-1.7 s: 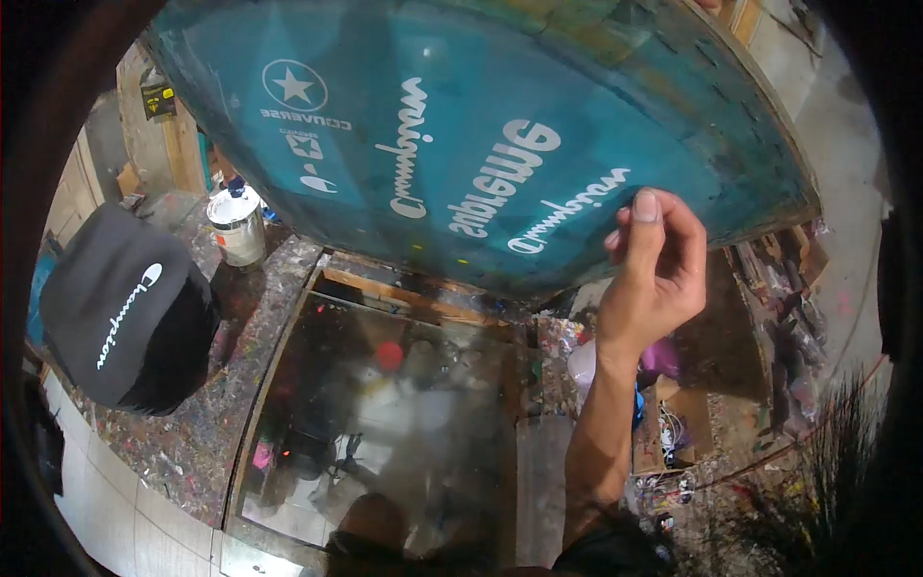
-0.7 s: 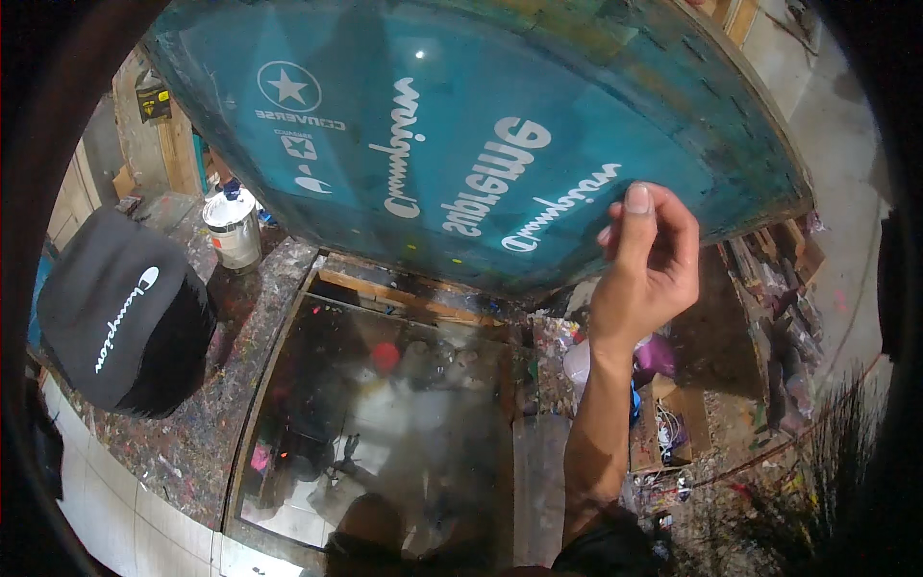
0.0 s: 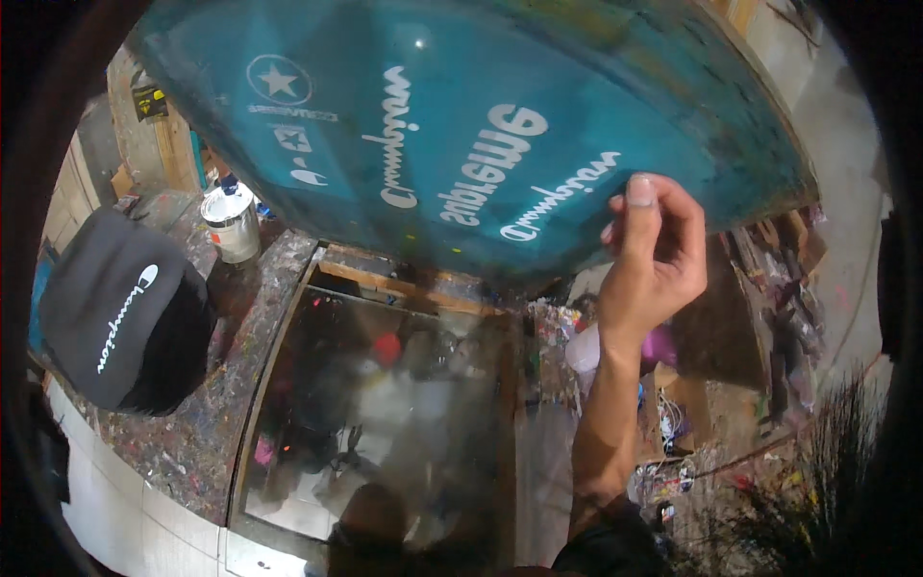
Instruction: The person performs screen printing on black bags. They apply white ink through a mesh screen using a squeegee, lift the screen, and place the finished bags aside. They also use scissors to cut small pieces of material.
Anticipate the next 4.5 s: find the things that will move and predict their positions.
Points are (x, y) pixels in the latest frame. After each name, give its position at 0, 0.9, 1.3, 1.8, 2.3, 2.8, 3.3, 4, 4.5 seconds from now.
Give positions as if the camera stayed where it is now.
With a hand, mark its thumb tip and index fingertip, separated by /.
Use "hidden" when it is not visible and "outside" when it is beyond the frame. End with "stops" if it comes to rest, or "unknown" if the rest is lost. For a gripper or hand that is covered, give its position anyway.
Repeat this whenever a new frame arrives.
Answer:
wooden screen printing frame with teal mesh: (450, 133) (372, 430) (357, 429) stops
left hand: outside/(624, 9) outside/(404, 563) outside/(407, 576) outside outside outside outside outside outside
right hand: (633, 185)/(636, 183) (536, 567)/(541, 554) outside outside outside outside outside outside outside

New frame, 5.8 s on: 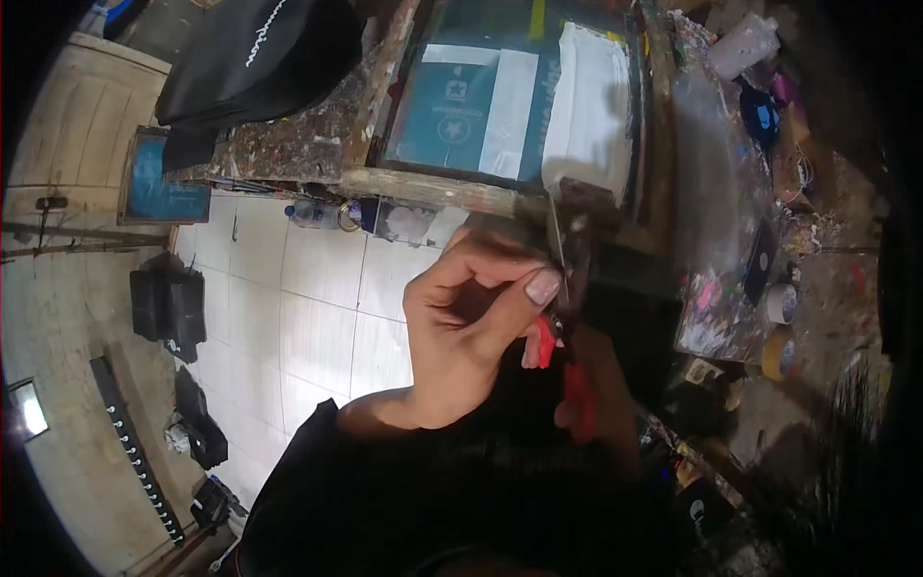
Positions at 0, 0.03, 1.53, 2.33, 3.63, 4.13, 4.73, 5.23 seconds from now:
red-handled scissors: (560, 332) (556, 332) (562, 327) (565, 325) (731, 344) (745, 349) stops
small piece of clear tape: (558, 278) (556, 280) (557, 275) (559, 279) hidden (602, 299) (596, 297) hidden
left hand: (542, 287)/(535, 279) (541, 286)/(536, 277) (539, 278)/(539, 276) (546, 283)/(545, 279) (615, 288)/(620, 285) (594, 304)/(588, 298) (585, 308)/(582, 297) (533, 240)/(571, 198)
right hand: (528, 435)/(538, 326) (528, 436)/(537, 325) (543, 426)/(532, 323) (530, 415)/(537, 319) (728, 352)/(726, 359) (616, 309)/(618, 293) (607, 305)/(610, 292) (665, 277)/(657, 270)

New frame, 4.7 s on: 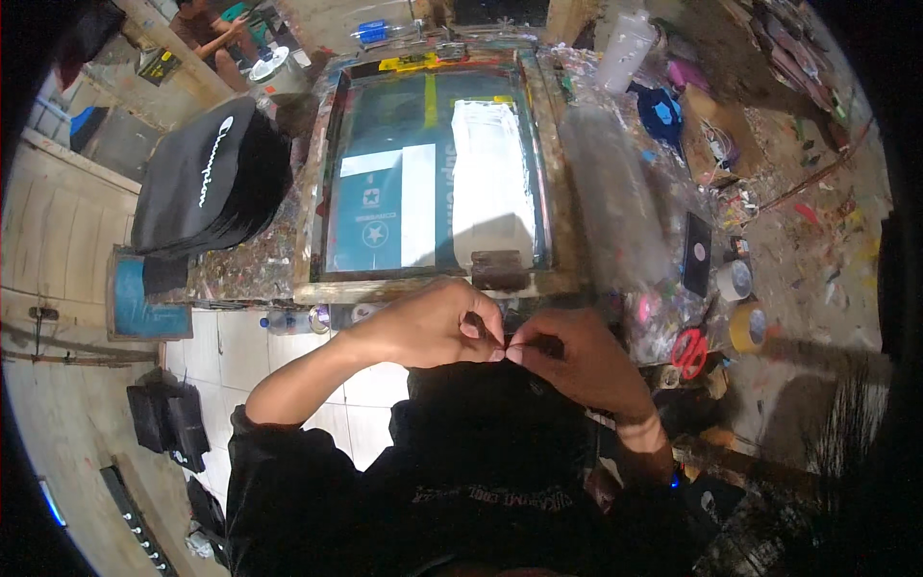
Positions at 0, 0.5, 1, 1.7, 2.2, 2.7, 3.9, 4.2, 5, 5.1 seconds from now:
wooden screen printing frame with teal mesh: (430, 170) (430, 170) (411, 156) outside outside outside outside outside stops
small piece of clear tape: (506, 349) hidden hidden outside outside outside outside outside outside outside
small wooden squeegee: (498, 268) (498, 268) (489, 250) hidden hidden hidden hidden hidden hidden hidden
left hand: (497, 361)/(495, 351) (465, 310)/(485, 264) (463, 295)/(482, 231) unknown
right hand: (515, 353)/(519, 341) (553, 316)/(552, 310) (656, 382)/(650, 369) outside outside outside outside outside outside outside

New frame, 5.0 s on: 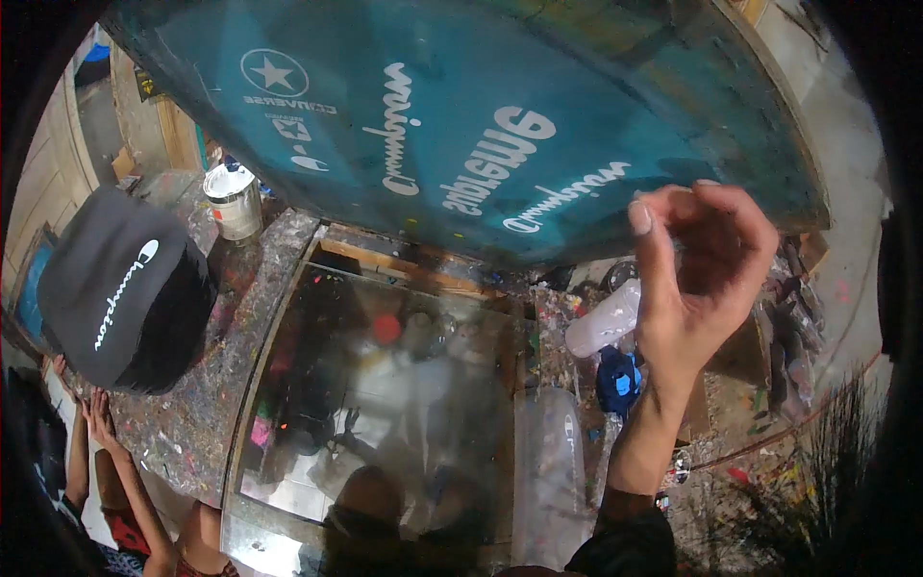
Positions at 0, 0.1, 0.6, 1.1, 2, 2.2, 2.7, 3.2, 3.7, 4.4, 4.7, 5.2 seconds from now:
small piece of clear tape: (636, 195) (629, 191) (627, 177) (627, 173) (625, 172) stops
left hand: outside/(629, 9) outside/(623, 8) outside/(612, 12) outside/(602, 14) outside/(614, 10) outside/(613, 13) outside/(604, 16) outside/(617, 18) outside/(636, 14) outside/(647, 21) stops
right hand: (640, 211)/(702, 179) (637, 205)/(700, 174) (629, 191)/(696, 169) (626, 188)/(706, 175) (625, 182)/(689, 173) (621, 188)/(711, 169) (619, 188)/(712, 173) stops

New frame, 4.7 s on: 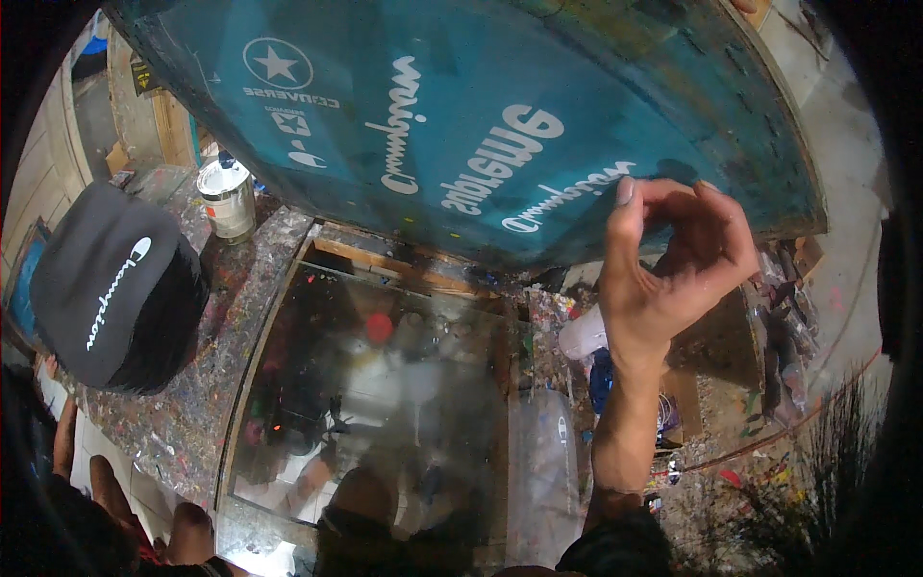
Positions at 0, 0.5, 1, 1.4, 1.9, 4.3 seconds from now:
wooden screen printing frame with teal mesh: (477, 117) (476, 118) (477, 117) (475, 116) (489, 119) (445, 179)
black Champion bag panel: (102, 284) (102, 284) (102, 284) (102, 284) (102, 284) (327, 472)
left hand: outside/(660, 30) outside/(663, 34) outside/(671, 39) outside/(675, 37) (777, 13)/(697, 71) (379, 512)/(376, 465)
right hand: (618, 192)/(706, 182) (615, 193)/(699, 183) (616, 190)/(698, 180) (616, 185)/(698, 177) (633, 211)/(701, 225) outside

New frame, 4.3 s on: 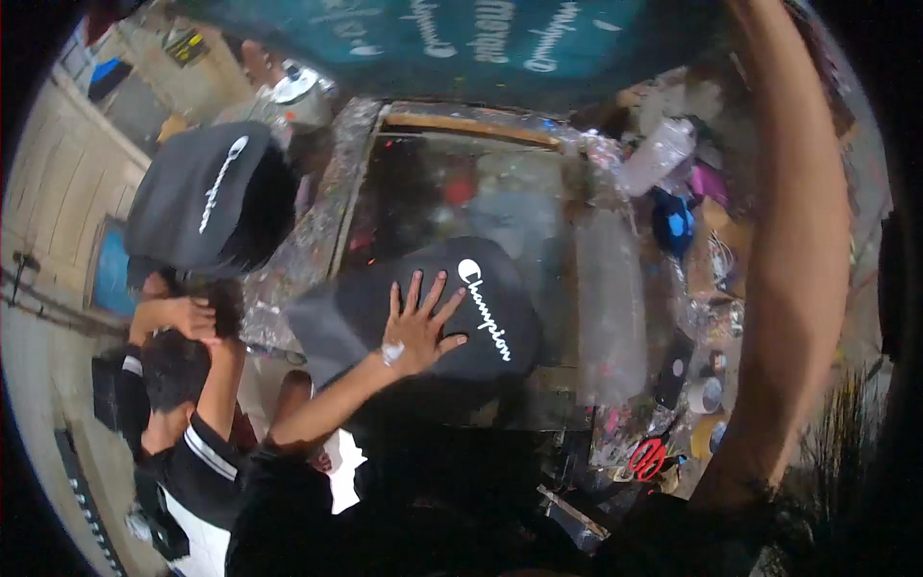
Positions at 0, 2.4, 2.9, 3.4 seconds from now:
black Champion bag panel: (418, 314) (422, 292) stops
translucent plastic sheet: (611, 306) (611, 306) (505, 299) (506, 298)
left hand: (462, 335)/(460, 290) (633, 394)/(650, 369) (486, 399)/(492, 378) (439, 370)/(453, 339)

